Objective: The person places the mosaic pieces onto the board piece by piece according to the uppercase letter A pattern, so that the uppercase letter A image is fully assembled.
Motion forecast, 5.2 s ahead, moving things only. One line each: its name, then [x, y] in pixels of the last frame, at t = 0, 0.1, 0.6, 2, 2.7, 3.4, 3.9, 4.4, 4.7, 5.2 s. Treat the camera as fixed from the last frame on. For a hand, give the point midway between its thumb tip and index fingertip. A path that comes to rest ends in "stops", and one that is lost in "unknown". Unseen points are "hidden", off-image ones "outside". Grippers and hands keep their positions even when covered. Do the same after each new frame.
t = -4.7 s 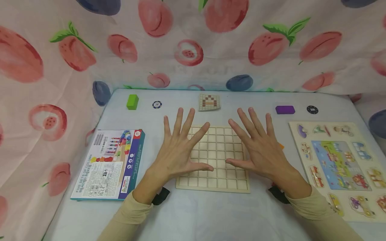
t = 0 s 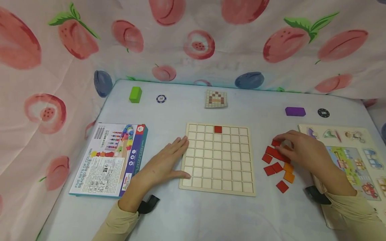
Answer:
red square tile: [276, 143] [276, 143] [260, 138] [227, 137] stops
red square tile: [270, 151] [270, 151] hidden hidden [272, 150] [275, 148] [266, 145] [241, 147] [236, 146] [235, 147]
right hand: [276, 145] [276, 145] [260, 140] [236, 141] [270, 152] [274, 150] [265, 148] [241, 148] [236, 148] [237, 149]

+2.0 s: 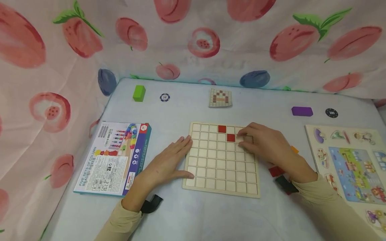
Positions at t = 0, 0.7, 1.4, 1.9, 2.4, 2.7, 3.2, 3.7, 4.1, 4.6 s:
red square tile: hidden [278, 151] [280, 148] [271, 146] [245, 147] [240, 147] stops
red square tile: [273, 160] [273, 160] [273, 160] [273, 160] hidden hidden hidden hidden hidden [281, 158]
right hand: [240, 141] [276, 153] [279, 151] [270, 149] [245, 149] [240, 148] [242, 149] [263, 153] [273, 156] [278, 159]

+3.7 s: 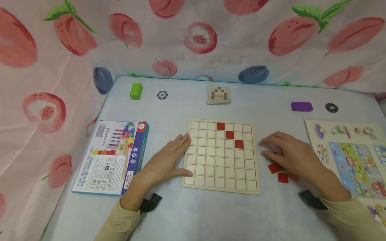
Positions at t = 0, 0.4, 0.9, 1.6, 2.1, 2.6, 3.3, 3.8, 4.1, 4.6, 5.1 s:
red square tile: hidden hidden [280, 155] [281, 152] [254, 140] [216, 136] [211, 133] stops
right hand: [262, 150] [272, 153] [277, 155] [278, 154] [252, 142] [216, 138] [211, 137] [233, 140] [255, 150] [285, 155] [289, 157]

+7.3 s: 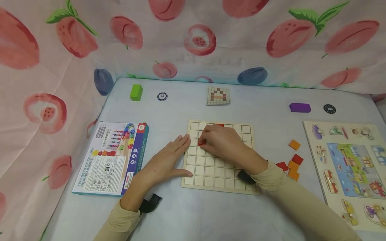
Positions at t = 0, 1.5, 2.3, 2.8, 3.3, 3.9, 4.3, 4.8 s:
red square tile: hidden [273, 168] [270, 162] [244, 155] [239, 154] stops
right hand: [202, 146] [270, 170] [269, 162] [245, 157] [241, 160] [271, 161] [296, 165] [300, 165]

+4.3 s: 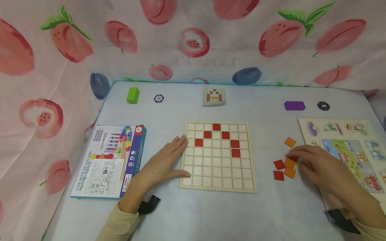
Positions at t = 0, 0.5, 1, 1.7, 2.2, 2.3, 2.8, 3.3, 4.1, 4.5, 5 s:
red square tile: [293, 157] [299, 159] [275, 158] [237, 162] stops
red square tile: [279, 164] [279, 164] [279, 164] [279, 164] [279, 164] [279, 164] [279, 164] [278, 164] [242, 151] [205, 157] [198, 151]
right hand: [292, 162] [296, 162] [272, 161] [238, 168] [257, 164] [265, 166] [276, 166] [276, 167] [242, 154] [207, 158] [200, 154]

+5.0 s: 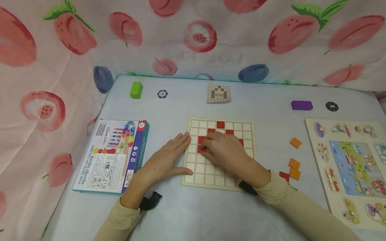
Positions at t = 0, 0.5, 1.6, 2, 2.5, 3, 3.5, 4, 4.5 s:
red square tile: [284, 176] hidden [260, 168] [209, 164] [201, 158] stops
orange square tile: [296, 143] [296, 143] [296, 143] [296, 143] [296, 143] [296, 143] [295, 143] [295, 143] [282, 143]
right hand: [203, 152] [233, 162] [257, 170] [209, 165] [201, 162] [210, 162] [271, 144] [292, 144] [281, 144]

